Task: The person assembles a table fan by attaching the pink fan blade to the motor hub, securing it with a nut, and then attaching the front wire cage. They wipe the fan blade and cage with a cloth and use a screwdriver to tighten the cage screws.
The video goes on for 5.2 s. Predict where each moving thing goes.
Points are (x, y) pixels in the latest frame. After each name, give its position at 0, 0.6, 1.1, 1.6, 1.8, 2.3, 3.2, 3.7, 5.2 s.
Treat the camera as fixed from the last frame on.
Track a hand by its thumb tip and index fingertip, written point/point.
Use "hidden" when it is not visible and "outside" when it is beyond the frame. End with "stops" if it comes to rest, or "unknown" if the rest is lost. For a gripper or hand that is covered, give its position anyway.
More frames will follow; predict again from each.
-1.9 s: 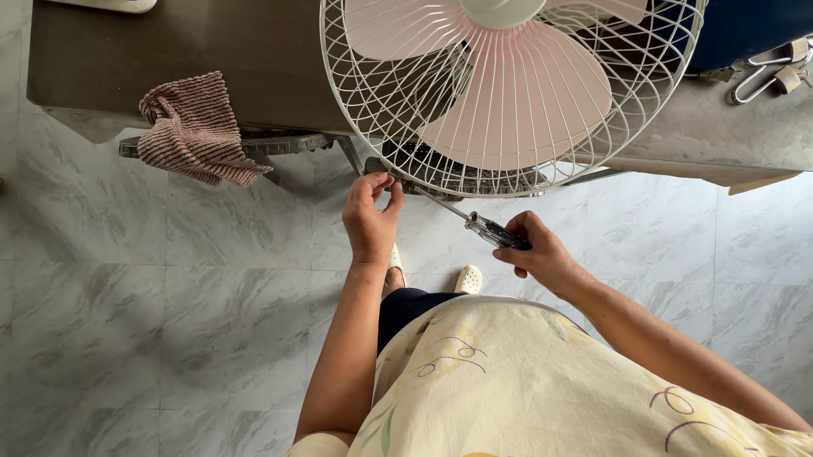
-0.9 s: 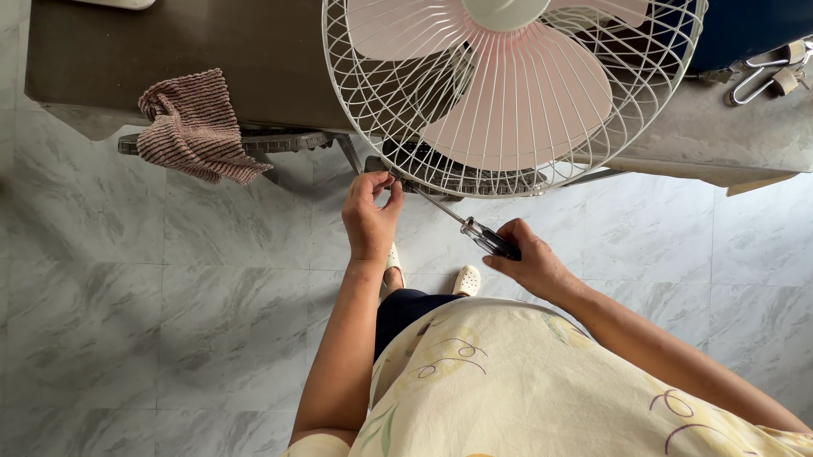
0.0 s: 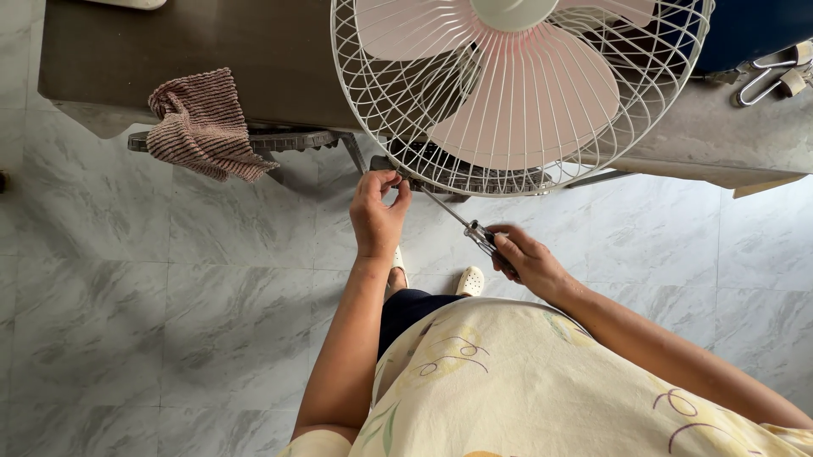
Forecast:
right hand: (492, 246)/(488, 236) (484, 242)/(488, 242) (487, 241)/(488, 239) (487, 241)/(488, 243) (488, 241)/(496, 238) (493, 234)/(493, 229) (496, 236)/(503, 228) (495, 238)/(506, 233) (486, 232)/(485, 241)

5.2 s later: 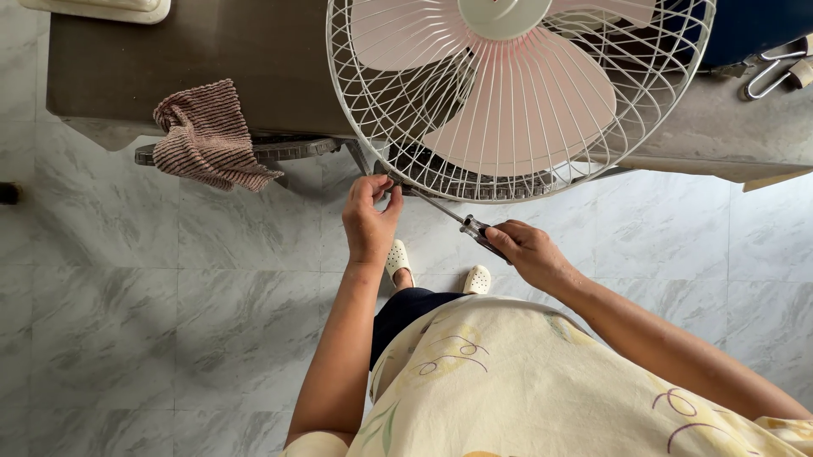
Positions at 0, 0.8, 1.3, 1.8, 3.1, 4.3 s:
right hand: (486, 231)/(487, 239) (482, 250)/(486, 239) (487, 245)/(491, 226) (486, 247)/(490, 232) (486, 256)/(488, 228) (485, 248)/(485, 246)

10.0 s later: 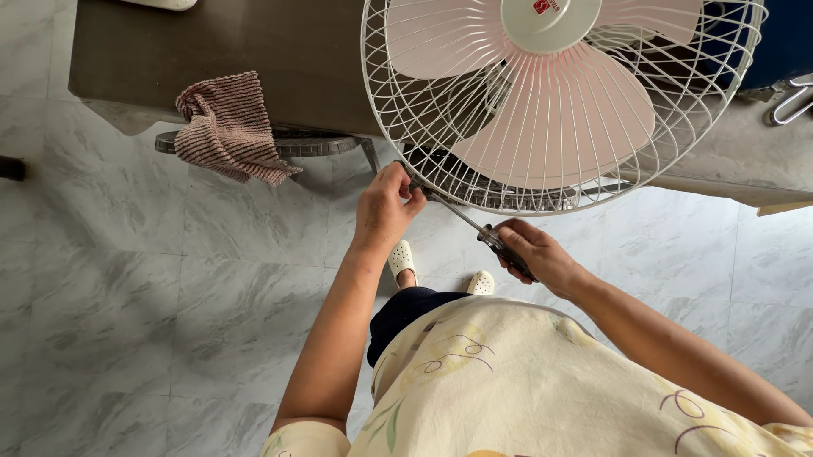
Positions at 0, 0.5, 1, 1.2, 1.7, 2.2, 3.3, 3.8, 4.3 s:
right hand: (502, 238)/(495, 239) (503, 235)/(501, 239) (507, 235)/(499, 239) (504, 245)/(506, 240) (504, 252)/(509, 239) (510, 238)/(506, 236) (500, 254)/(507, 240) (506, 247)/(502, 247) (506, 243)/(499, 257)

